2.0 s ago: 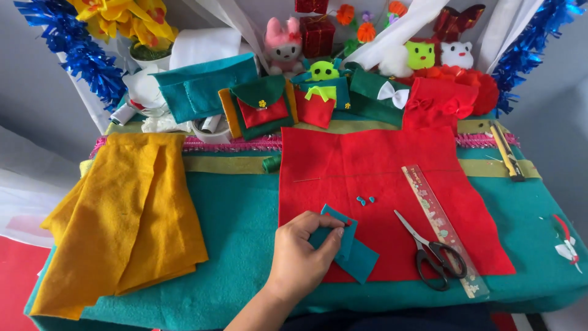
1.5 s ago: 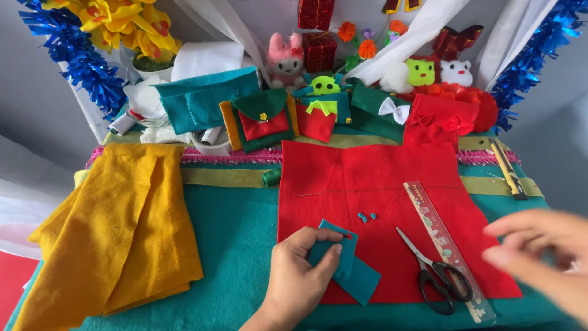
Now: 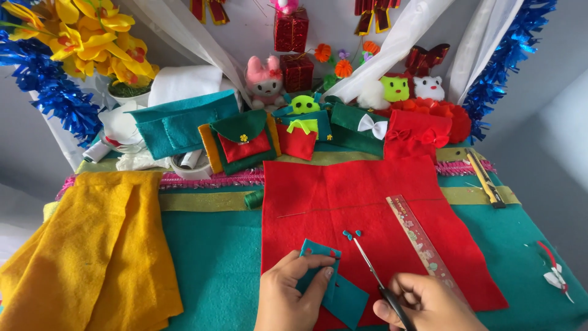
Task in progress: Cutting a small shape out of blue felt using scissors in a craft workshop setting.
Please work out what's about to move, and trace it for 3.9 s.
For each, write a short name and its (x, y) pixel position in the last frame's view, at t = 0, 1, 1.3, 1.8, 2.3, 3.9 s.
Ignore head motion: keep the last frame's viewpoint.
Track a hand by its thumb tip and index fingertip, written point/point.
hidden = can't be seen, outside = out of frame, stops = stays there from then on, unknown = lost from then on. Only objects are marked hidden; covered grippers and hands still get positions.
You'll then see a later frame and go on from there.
black-handled scissors: (382, 289) (373, 304) (376, 301) (373, 306) (375, 306) (378, 311)
notched blue felt piece: (320, 269) (340, 281) (342, 274) (343, 274) (349, 278) (355, 282)
left hand: (327, 275)/(329, 266) (358, 297)/(354, 263) (360, 294)/(360, 256) (365, 300)/(359, 252) (359, 311)/(368, 259) (356, 317)/(383, 274)
right hand: (374, 306)/(398, 314) outside (397, 311)/(395, 325) (398, 327)/(387, 329) (394, 321)/(391, 326) outside/(386, 326)

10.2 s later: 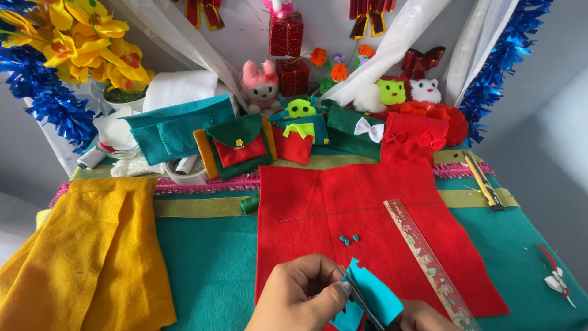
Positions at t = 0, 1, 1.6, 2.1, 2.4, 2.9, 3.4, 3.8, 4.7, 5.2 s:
black-handled scissors: (367, 311) (369, 307) (370, 305) (369, 303) (370, 308) (374, 307) (393, 285) (402, 286) (397, 285) (386, 288)
notched blue felt piece: (367, 294) (380, 295) (363, 295) (362, 295) (362, 302) (359, 289) (365, 280) stops
small blue felt circle: hidden hidden hidden hidden hidden hidden (323, 264) (319, 243) (321, 243) (352, 265)
left hand: (345, 287)/(346, 290) (356, 290)/(354, 296) (352, 291)/(347, 290) (352, 278)/(348, 287) (352, 287)/(351, 295) (353, 290)/(352, 293) (328, 271)/(337, 280) (314, 268)/(318, 283) (313, 249)/(319, 243) (344, 261)/(334, 239)
right hand: (395, 320)/(393, 315) (388, 305)/(383, 308) (386, 318)/(371, 314) outside/(367, 324) (386, 329)/(371, 324) (390, 324)/(380, 322) (386, 306)/(406, 311) (396, 303)/(415, 310) (391, 299)/(413, 308) (380, 308)/(394, 307)

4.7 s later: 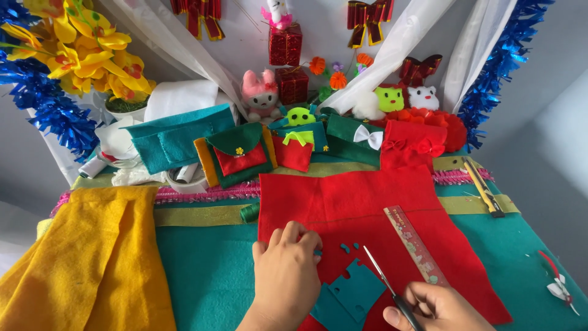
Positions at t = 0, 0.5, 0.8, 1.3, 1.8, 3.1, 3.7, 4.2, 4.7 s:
black-handled scissors: (394, 294) (383, 298) (376, 304) (371, 311) (371, 307) hidden hidden (397, 295) (423, 287)
small blue felt circle: (318, 253) (348, 273) (351, 269) (352, 283) (360, 282) (358, 283) (354, 285) (351, 274) (345, 261)
left hand: (310, 258)/(316, 252) (340, 270)/(331, 248) (344, 271)/(329, 239) (347, 287)/(334, 253) (356, 283)/(329, 256) (348, 287)/(332, 252) (347, 288)/(330, 252) (343, 272)/(323, 249) (336, 263)/(327, 243)
right hand: (389, 308)/(410, 317) (377, 318)/(392, 317) (393, 319)/(386, 322) (398, 330)/(390, 329) (396, 318)/(390, 322) unknown

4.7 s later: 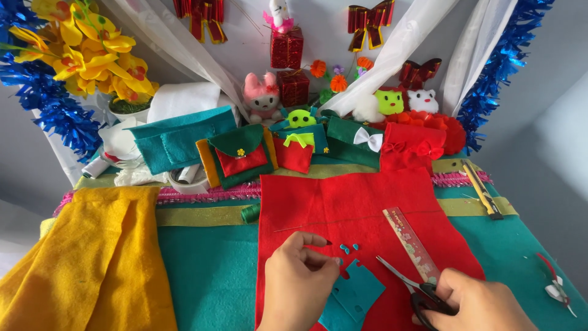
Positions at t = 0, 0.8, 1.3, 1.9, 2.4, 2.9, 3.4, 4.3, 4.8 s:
black-handled scissors: (418, 290) (406, 297) hidden hidden (409, 297) (409, 297) (411, 296) (444, 297) (459, 267)
notched blue felt piece: (356, 288) (356, 288) (356, 288) (356, 288) (356, 288) (356, 288) (358, 288) (335, 265) (342, 292)
left hand: (332, 266)/(323, 246) (299, 244)/(300, 242) (316, 270)/(322, 258) (324, 268)/(319, 256) (331, 274)/(333, 260) (318, 258)/(313, 275) (352, 293)/(337, 284) (320, 282)/(324, 276) (339, 291)/(328, 276)
right hand: (425, 315)/(438, 305) (420, 314)/(424, 307) (355, 298)/(362, 288) (376, 285)/(376, 289) (524, 275)/(516, 270) (445, 275)/(452, 278) (437, 299)/(433, 291) (452, 324)/(470, 320) (460, 273)/(431, 264)

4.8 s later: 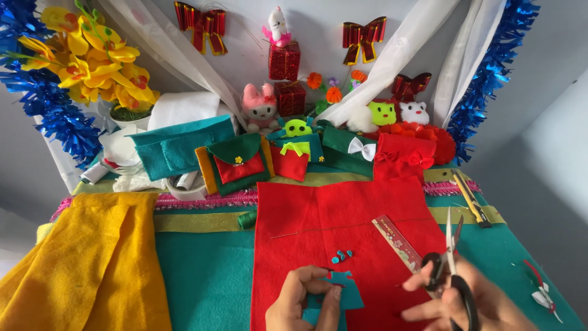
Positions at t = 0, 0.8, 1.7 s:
black-handled scissors: (451, 271) (392, 267) (383, 286)
notched blue felt piece: (338, 292) (362, 322) (330, 278)
left hand: (335, 293)/(325, 278) (349, 302)/(358, 296) (332, 287)/(344, 266)
right hand: (451, 277)/(424, 269) (392, 285)/(383, 295) (377, 317)/(391, 301)

